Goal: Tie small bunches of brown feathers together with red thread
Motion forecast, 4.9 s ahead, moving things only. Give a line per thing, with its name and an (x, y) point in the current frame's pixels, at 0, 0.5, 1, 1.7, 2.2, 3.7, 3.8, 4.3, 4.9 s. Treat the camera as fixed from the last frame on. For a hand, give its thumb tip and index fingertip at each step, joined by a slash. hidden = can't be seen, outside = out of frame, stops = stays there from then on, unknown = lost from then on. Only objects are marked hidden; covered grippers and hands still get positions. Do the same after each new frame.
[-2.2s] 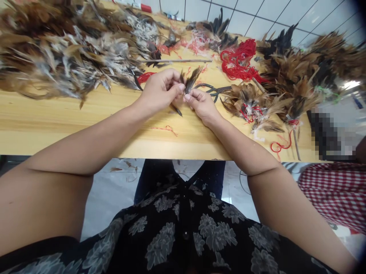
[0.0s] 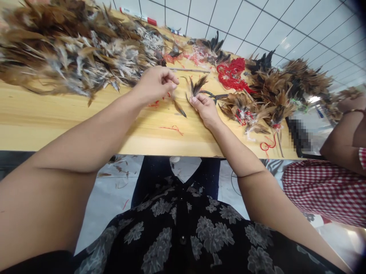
long brown feather with dark tip: (179, 107) (182, 100) (187, 73) (188, 67) (196, 75) (175, 72) (176, 72) (187, 73) (182, 76)
left hand: (175, 88)/(177, 85) (176, 98)/(175, 99) (191, 84)/(177, 83) (179, 82)/(171, 75) (185, 84)/(182, 79) (197, 83)/(184, 84) (196, 85)/(183, 85) (195, 95)/(182, 96) (200, 99)/(184, 100)
right hand: (181, 90)/(193, 104) (186, 88)/(193, 103) (178, 92)/(190, 105) (175, 92)/(185, 103) (174, 95)/(186, 104) (174, 93)/(186, 103) (174, 93)/(186, 103) (177, 88)/(189, 104) (184, 95)/(186, 108)

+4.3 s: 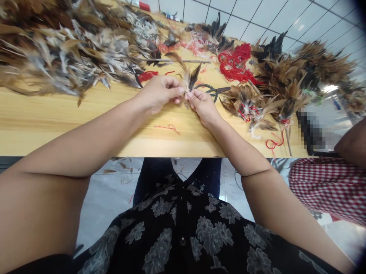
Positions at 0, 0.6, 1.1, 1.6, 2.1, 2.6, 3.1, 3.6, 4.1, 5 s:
small bunch of brown and black feathers: (191, 80) (186, 80) (204, 75) (204, 75) (194, 79) (192, 80) (192, 80) (195, 76) stops
long brown feather with dark tip: (180, 62) (174, 70) (198, 60) (197, 61) (184, 67) (183, 67) (184, 67) (186, 64) (185, 64) (189, 64)
small thin brown feather: hidden hidden (185, 95) (184, 85) (189, 83) hidden hidden hidden hidden hidden
dark brown fluffy feather: hidden hidden hidden hidden hidden hidden (140, 79) (139, 82) (151, 54) (170, 93)
left hand: (193, 88)/(179, 90) (198, 93)/(180, 95) (181, 91)/(180, 87) (183, 84)/(174, 84) (197, 85)/(180, 79) (196, 88)/(182, 86) (191, 89)/(182, 85) (139, 80)/(133, 67) (153, 67)/(142, 56) (166, 92)/(176, 94)
right hand: (172, 81)/(186, 99) (178, 90)/(183, 104) (192, 74)/(197, 94) (191, 76)/(198, 96) (179, 83)/(187, 97) (177, 83)/(187, 98) (179, 88)/(186, 101) (186, 86)/(192, 100) stops

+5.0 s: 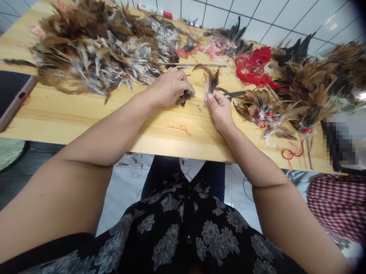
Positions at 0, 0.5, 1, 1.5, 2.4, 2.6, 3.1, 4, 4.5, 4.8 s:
small bunch of brown and black feathers: (212, 81) (211, 82) (203, 85) (203, 84) (203, 85) (205, 82) (210, 79) (207, 81) (208, 81) (203, 82)
dark brown fluffy feather: (185, 97) (191, 75) (199, 79) (200, 84) hidden hidden hidden hidden hidden hidden
curved black feather: hidden hidden hidden hidden hidden hidden (185, 92) (188, 100) (197, 76) (187, 73)
left hand: (181, 95)/(190, 97) (190, 81)/(185, 76) (200, 90)/(194, 84) (201, 87)/(191, 81) (203, 99)/(196, 96) (200, 92)/(192, 89) (178, 97)/(176, 95) (182, 100)/(181, 100) (192, 88)/(185, 85) (205, 91)/(196, 89)
right hand: (202, 88)/(204, 103) (201, 88)/(204, 103) (191, 91)/(197, 105) (190, 92)/(198, 104) (189, 91)/(199, 105) (194, 89)/(200, 104) (199, 87)/(204, 103) (199, 89)/(202, 104) (199, 90)/(201, 104) (193, 90)/(197, 103)

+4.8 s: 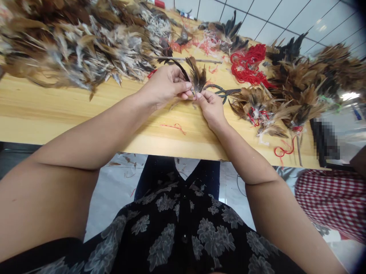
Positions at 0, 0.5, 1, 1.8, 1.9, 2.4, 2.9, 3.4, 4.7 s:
curved black feather: (181, 68) (188, 78) (199, 64) (188, 70) (188, 70) (186, 66) (197, 66) (197, 67) (185, 68)
left hand: (200, 88)/(190, 85) (205, 93)/(199, 82) (188, 103)/(190, 102) (189, 91)/(190, 99) (190, 92)/(190, 99) (186, 88)/(193, 91) (189, 90)/(188, 89) (186, 96)/(189, 99) (189, 94)/(187, 97)
right hand: (187, 86)/(192, 101) (182, 90)/(191, 101) (192, 83)/(198, 98) (183, 93)/(191, 103) (182, 93)/(190, 103) (184, 93)/(193, 104) (193, 86)/(198, 100) (194, 87)/(197, 99) (184, 97)/(194, 104)

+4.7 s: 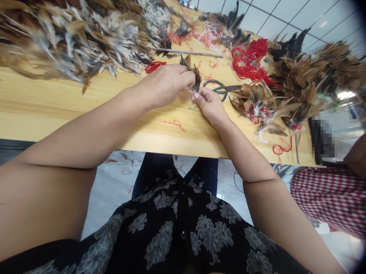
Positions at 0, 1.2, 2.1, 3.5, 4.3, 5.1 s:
small bunch of brown and black feathers: (195, 78) (203, 71) (184, 61) (162, 48) (149, 54) (159, 51)
curved black feather: (184, 62) (198, 61) (175, 53) hidden hidden hidden
left hand: (189, 89)/(186, 92) (196, 86)/(189, 90) (198, 75)/(185, 80) (116, 78)/(120, 73) (145, 60)/(134, 74) (101, 66)/(106, 68)
right hand: (183, 92)/(193, 100) (193, 80)/(199, 97) (188, 87)/(190, 96) (146, 53)/(165, 81) (128, 61)/(153, 86) (144, 62)/(162, 83)

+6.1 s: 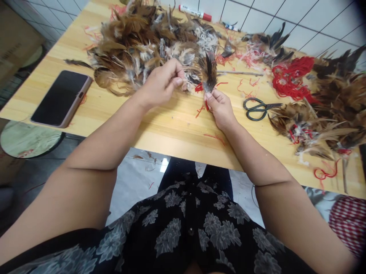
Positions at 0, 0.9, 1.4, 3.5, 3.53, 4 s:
small bunch of brown and black feathers: (210, 77) (197, 86) (210, 73) (191, 77) stops
left hand: (189, 86)/(178, 79) (195, 100)/(189, 98) (196, 83)/(188, 88) (203, 84)/(189, 91) (203, 83)/(190, 91) (206, 88)/(190, 94)
right hand: (202, 87)/(204, 102) (183, 99)/(193, 108) (197, 82)/(204, 101) (184, 94)/(193, 101) (184, 94)/(193, 102) (185, 97)/(192, 103)

